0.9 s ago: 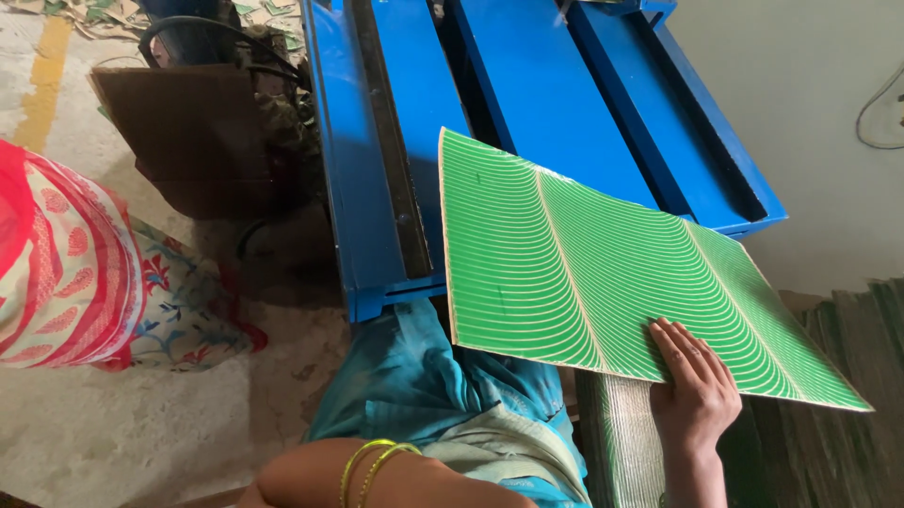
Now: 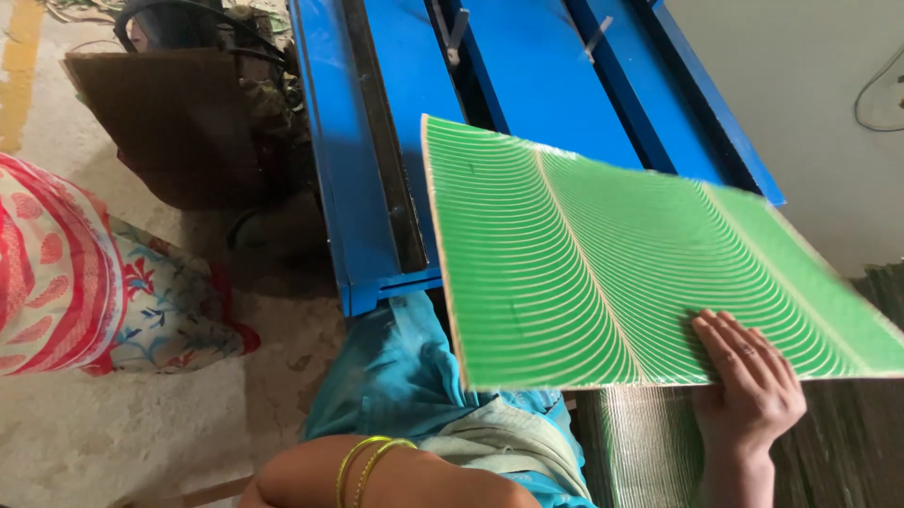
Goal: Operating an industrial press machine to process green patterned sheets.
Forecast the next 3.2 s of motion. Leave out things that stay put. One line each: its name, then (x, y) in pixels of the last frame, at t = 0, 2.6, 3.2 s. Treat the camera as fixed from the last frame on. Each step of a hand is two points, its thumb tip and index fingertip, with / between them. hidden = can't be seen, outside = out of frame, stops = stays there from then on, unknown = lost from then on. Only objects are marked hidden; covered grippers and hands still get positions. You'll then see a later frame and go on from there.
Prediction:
green leaf-patterned sheet: (636, 275) (450, 105) (450, 105)
green leaf-patterned sheet: hidden (802, 337) (606, 348)
left hand: outside (455, 355)/(465, 352) (478, 344)/(494, 334)
right hand: (714, 338)/(699, 322) (854, 420)/(881, 398) (493, 364)/(507, 320)

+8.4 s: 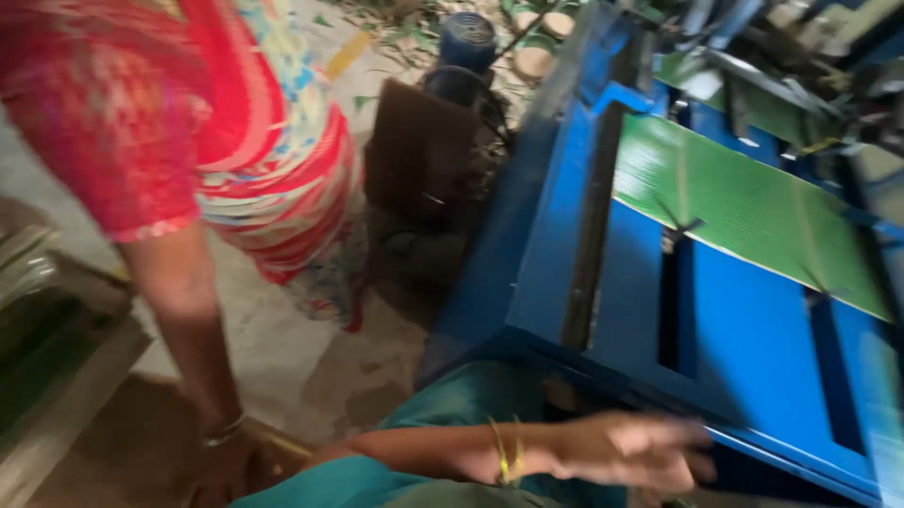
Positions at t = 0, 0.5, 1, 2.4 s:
green leaf-patterned sheet: hidden (704, 395) hidden (872, 295)
left hand: (665, 459)/(697, 436) (584, 352)/(610, 334) (547, 470)/(560, 453) (551, 452)/(562, 457)

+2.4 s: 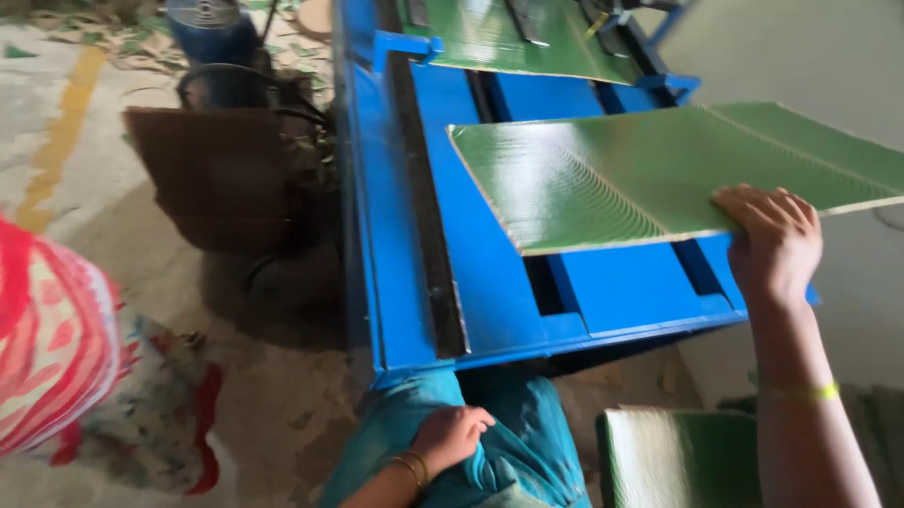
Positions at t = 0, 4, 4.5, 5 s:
green leaf-patterned sheet: (671, 172) (476, 125) stops
left hand: (477, 424)/(489, 423) (418, 277)/(348, 239) (419, 290)/(366, 243) (435, 304)/(431, 249)

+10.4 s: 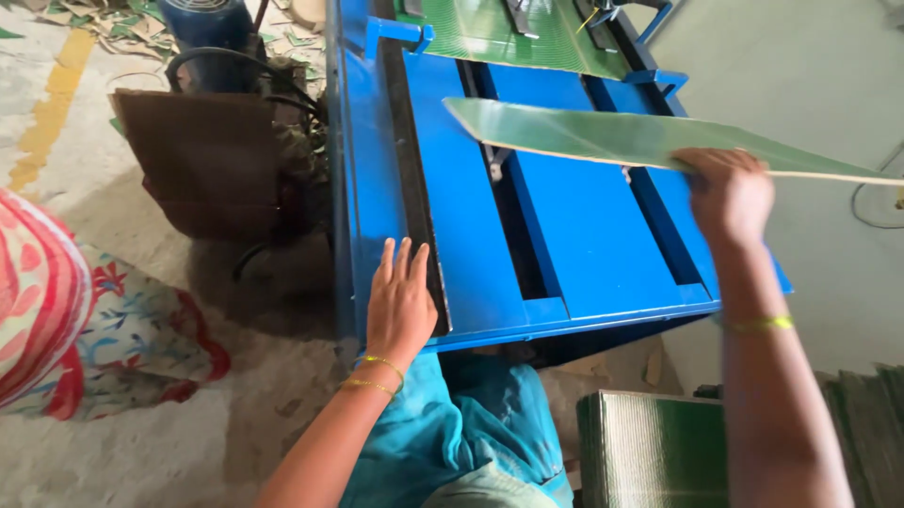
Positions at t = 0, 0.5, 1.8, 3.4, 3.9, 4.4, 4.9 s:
green leaf-patterned sheet: (650, 141) (534, 160) (581, 52) stops
green leaf-patterned sheet: hidden hidden hidden (588, 331) (682, 311) (697, 303) (724, 289)
left hand: (419, 290)/(420, 245) (415, 286)/(417, 238) (449, 285)/(440, 245) (504, 310)/(498, 294) (509, 307)/(482, 253) (446, 284)/(448, 254) (437, 288)/(439, 272)
right hand: (701, 170)/(679, 162) (584, 223)/(567, 187) unknown

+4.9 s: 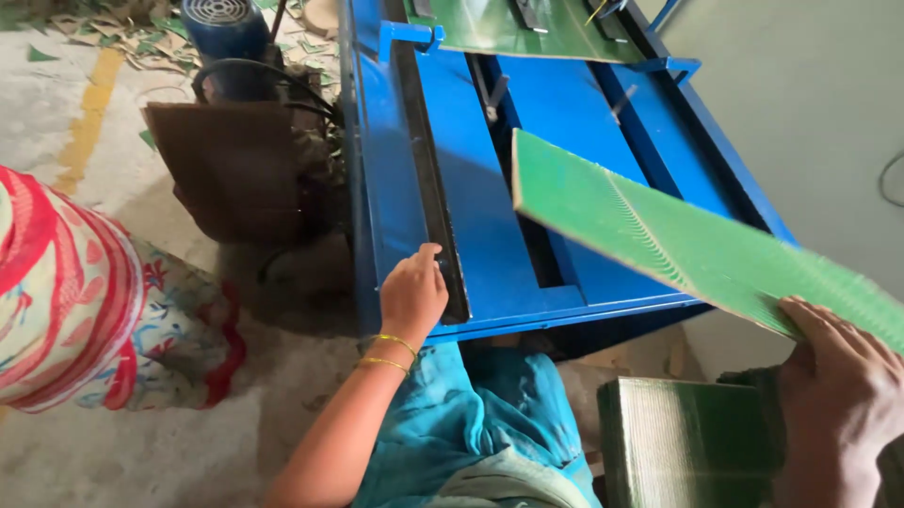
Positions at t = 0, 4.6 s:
green leaf-patterned sheet: (706, 254) (532, 62)
left hand: (434, 264)/(436, 249) (469, 264)/(494, 260)

